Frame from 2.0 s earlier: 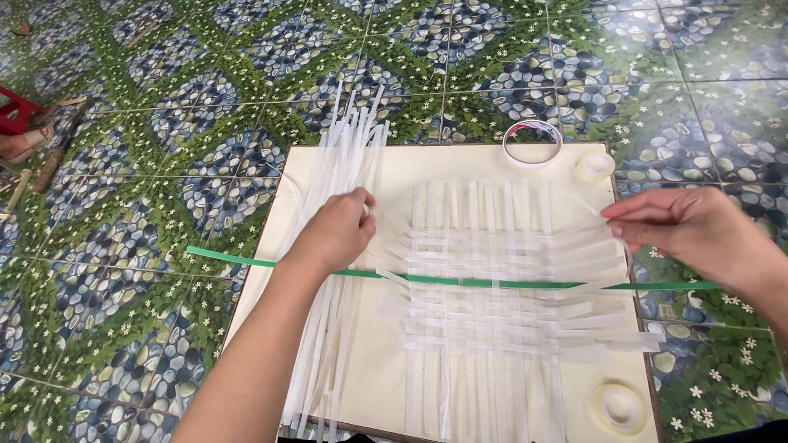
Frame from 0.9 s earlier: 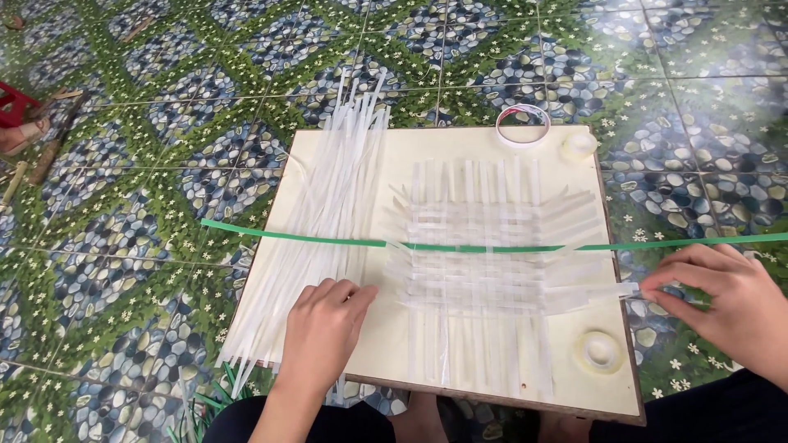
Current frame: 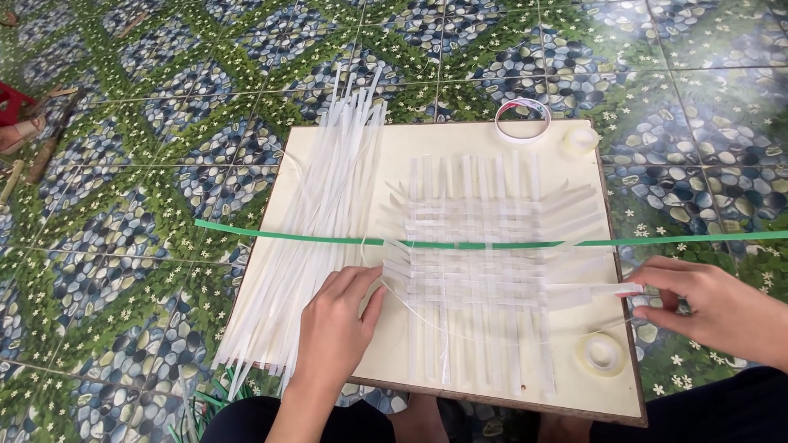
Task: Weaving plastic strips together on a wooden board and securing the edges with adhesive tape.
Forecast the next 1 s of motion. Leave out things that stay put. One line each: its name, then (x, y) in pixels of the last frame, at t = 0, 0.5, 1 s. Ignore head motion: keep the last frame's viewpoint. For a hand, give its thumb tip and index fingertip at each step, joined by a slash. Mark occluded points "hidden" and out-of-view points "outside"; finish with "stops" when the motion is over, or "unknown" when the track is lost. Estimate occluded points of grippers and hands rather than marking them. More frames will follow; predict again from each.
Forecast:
loose translucent white plastic strip: (499, 341) (538, 351) (542, 249)
left hand: (381, 291)/(379, 273) (371, 303)/(369, 299) (373, 274)/(374, 279)
right hand: (640, 315)/(629, 290) (673, 300)/(656, 299) (703, 273)/(684, 271)

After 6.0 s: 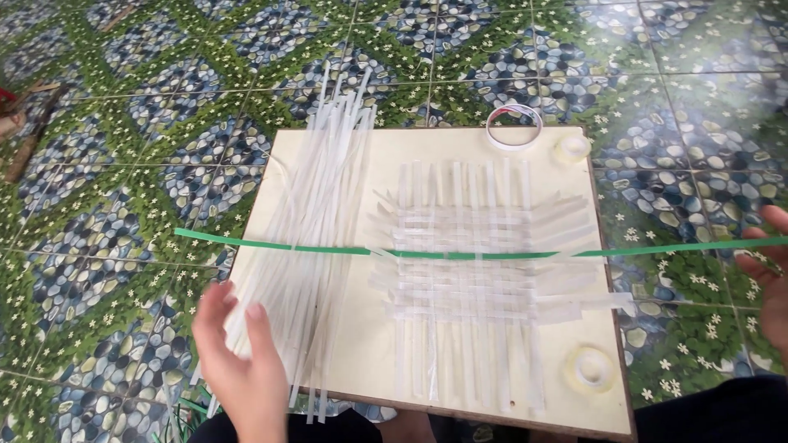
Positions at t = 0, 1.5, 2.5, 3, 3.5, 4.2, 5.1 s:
left hand: (251, 309)/(217, 286) (529, 350)/(553, 308) (516, 357)/(519, 315) (516, 353)/(524, 314) (515, 356)/(528, 317) (539, 349)/(532, 307) (550, 345)/(537, 288)
right hand: (786, 248)/(777, 212) (614, 322)/(593, 307) (586, 336)/(571, 320) (555, 344)/(545, 326) (547, 335)/(549, 350) (572, 313)/(611, 350) (577, 313)/(621, 356)

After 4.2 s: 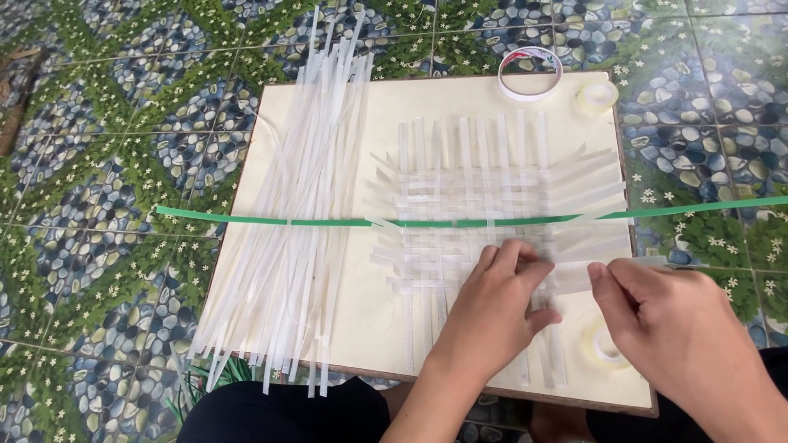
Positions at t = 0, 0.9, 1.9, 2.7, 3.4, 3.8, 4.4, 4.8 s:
short translucent white weaving strip: (495, 287) (504, 285) (505, 278) (498, 272) stops
left hand: (556, 318)/(548, 272) (569, 314)/(556, 250) (564, 296)/(559, 266) (551, 286)/(550, 261) (555, 275)/(554, 265) stops
right hand: (595, 278)/(639, 318) (603, 278)/(654, 326) (650, 254)/(626, 256) (654, 255)/(646, 240) (623, 252)/(624, 241) (629, 252)/(622, 244) stops

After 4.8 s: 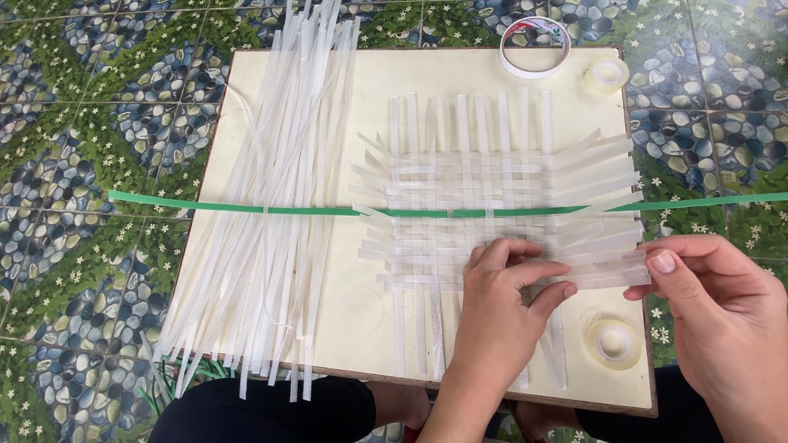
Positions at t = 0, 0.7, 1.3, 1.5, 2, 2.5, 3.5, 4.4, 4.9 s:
left hand: (573, 288)/(568, 271) (571, 289)/(568, 271) (573, 290)/(568, 273) (564, 286)/(563, 262) (555, 279)/(560, 262) (576, 287)/(573, 279) (550, 282)/(566, 273) unknown
right hand: (660, 256)/(647, 249) (669, 249)/(657, 240) (695, 240)/(654, 247) (709, 237)/(664, 240) (696, 244)/(665, 243) (661, 257)/(640, 244) (659, 280)/(651, 263) unknown

